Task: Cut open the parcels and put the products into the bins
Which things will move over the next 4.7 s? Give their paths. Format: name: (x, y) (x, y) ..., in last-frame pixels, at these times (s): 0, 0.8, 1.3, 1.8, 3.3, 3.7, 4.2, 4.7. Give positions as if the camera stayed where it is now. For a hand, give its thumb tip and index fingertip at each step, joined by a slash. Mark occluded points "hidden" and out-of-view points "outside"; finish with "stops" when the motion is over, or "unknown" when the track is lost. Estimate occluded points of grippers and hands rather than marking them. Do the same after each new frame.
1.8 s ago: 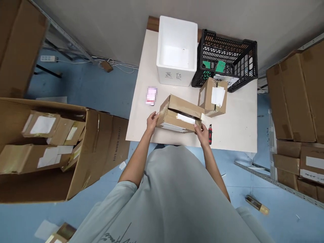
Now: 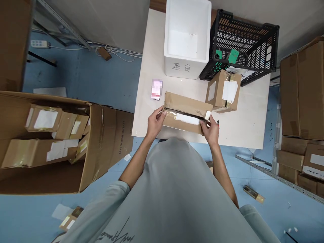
cardboard parcel with yellow tape: (186, 113) (185, 114) (188, 117) (193, 121) (205, 118) (208, 122) (207, 116) (192, 112)
left hand: (166, 111)/(165, 105) (167, 111)/(165, 107) (167, 113)/(166, 110) (173, 116)/(173, 112) (185, 123)/(188, 116) (186, 127)/(185, 125) (187, 118)/(193, 115) (178, 112)/(181, 105)
right hand: (200, 121)/(203, 113) (200, 120)/(210, 112) (208, 120)/(217, 114) (216, 124)/(223, 117) (188, 120)/(190, 115) (214, 126)/(212, 121) (221, 123)/(219, 119) (206, 123)/(205, 120)

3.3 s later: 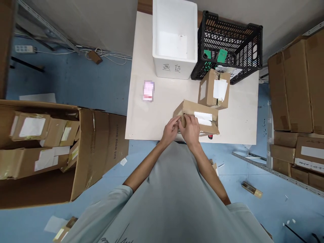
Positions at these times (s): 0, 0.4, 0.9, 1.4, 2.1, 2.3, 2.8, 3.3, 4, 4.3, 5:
cardboard parcel with yellow tape: (197, 117) (201, 121) (199, 115) (183, 112) (187, 114) (190, 115) (181, 121) (191, 116) stops
translucent plastic wrapping sheet: hidden hidden hidden (152, 121) (152, 121) (152, 121) (152, 121) (152, 121) (148, 126) stops
left hand: (177, 123)/(180, 116) (180, 127)/(179, 125) (179, 118)/(185, 115) (170, 112)/(172, 106) (161, 113)/(160, 111) (167, 116)/(162, 113) (166, 130)/(162, 117) (153, 125)/(148, 117) (144, 129)/(143, 118) (154, 135)/(152, 120) (150, 128)/(152, 127)
right hand: (180, 120)/(182, 114) (206, 124)/(203, 120) (212, 121)/(210, 117) (198, 122)/(198, 118) (206, 125)/(204, 125) (211, 126)/(210, 126) (200, 127)/(198, 124) (197, 131)/(194, 130) (161, 137)/(165, 126) (156, 132)/(157, 124) (153, 129)/(151, 126)

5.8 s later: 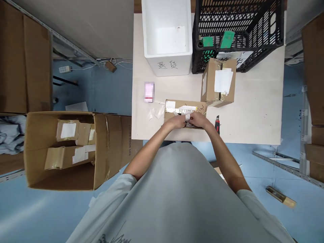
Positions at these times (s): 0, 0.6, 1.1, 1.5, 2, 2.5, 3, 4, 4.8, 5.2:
cardboard parcel with yellow tape: (185, 113) (185, 113) (185, 113) (185, 113) (185, 113) (185, 113) (185, 113) (185, 124) (245, 199) (269, 241)
clear plastic bag: (156, 111) (156, 111) (154, 114) (156, 112) (157, 121) (170, 112) (184, 115) hidden hidden hidden
left hand: (184, 125)/(185, 124) (176, 122)/(178, 112) (153, 119)/(140, 104) (157, 119)/(145, 103) (149, 122)/(155, 120) (157, 116)/(165, 105) (182, 119)/(183, 113) (167, 127)/(168, 116) (236, 188)/(247, 187) (264, 228)/(275, 224)
right hand: (188, 122)/(188, 123) (194, 123)/(192, 122) (152, 122)/(153, 112) (152, 118)/(159, 102) (154, 121)/(153, 120) (167, 116)/(161, 107) (189, 118)/(188, 110) (201, 140)/(206, 134) (257, 232)/(249, 223) unknown

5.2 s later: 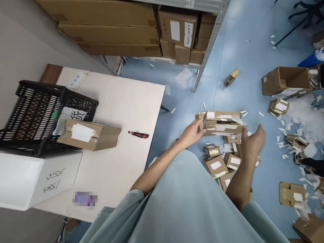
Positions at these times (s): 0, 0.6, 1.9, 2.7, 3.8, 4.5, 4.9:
cardboard parcel with white labels: (90, 135) (90, 135) (96, 132) (103, 135) (117, 170) (115, 169) (122, 172)
left hand: (203, 130)/(204, 119) (146, 139)/(145, 134) (99, 164)/(101, 159) unknown

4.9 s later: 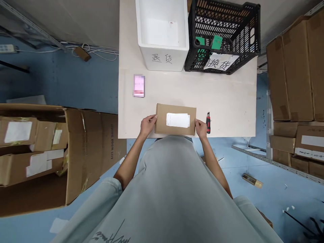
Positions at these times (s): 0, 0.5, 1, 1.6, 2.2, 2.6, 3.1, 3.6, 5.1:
cardboard parcel with white labels: (176, 119) (176, 120) (179, 116) (178, 122) (189, 123) (177, 123) (164, 121) (179, 126) (187, 108)
left hand: (157, 116)/(158, 116) (157, 134)/(157, 129) (159, 117)/(158, 114) (158, 123)/(158, 120) (182, 133)/(185, 128) (158, 127)/(160, 123) (140, 123)/(141, 124) (161, 129)/(159, 129) (171, 112)/(172, 108)
right hand: (196, 117)/(192, 123) (190, 132)/(189, 133) (199, 119)/(197, 118) (196, 125)/(196, 124) (209, 123)/(207, 124) (196, 124)/(194, 125) (167, 124)/(169, 126) (198, 128)/(198, 130) (208, 123)/(210, 121)

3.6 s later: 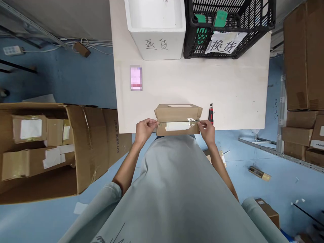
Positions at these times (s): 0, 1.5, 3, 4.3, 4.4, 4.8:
cardboard parcel with white labels: (178, 119) (185, 100) (184, 99) (172, 103) stops
red and black utility knife: (211, 113) (211, 116) (207, 99) (202, 112) (198, 112) (195, 108)
left hand: (158, 123)/(157, 123) (168, 104)/(169, 100) (168, 104)/(170, 98) (191, 106)/(194, 102) stops
right hand: (198, 121)/(198, 123) (210, 115)/(213, 113) (199, 100)/(199, 101) (201, 114)/(198, 111) (198, 113)/(196, 109) (196, 110)/(197, 106)

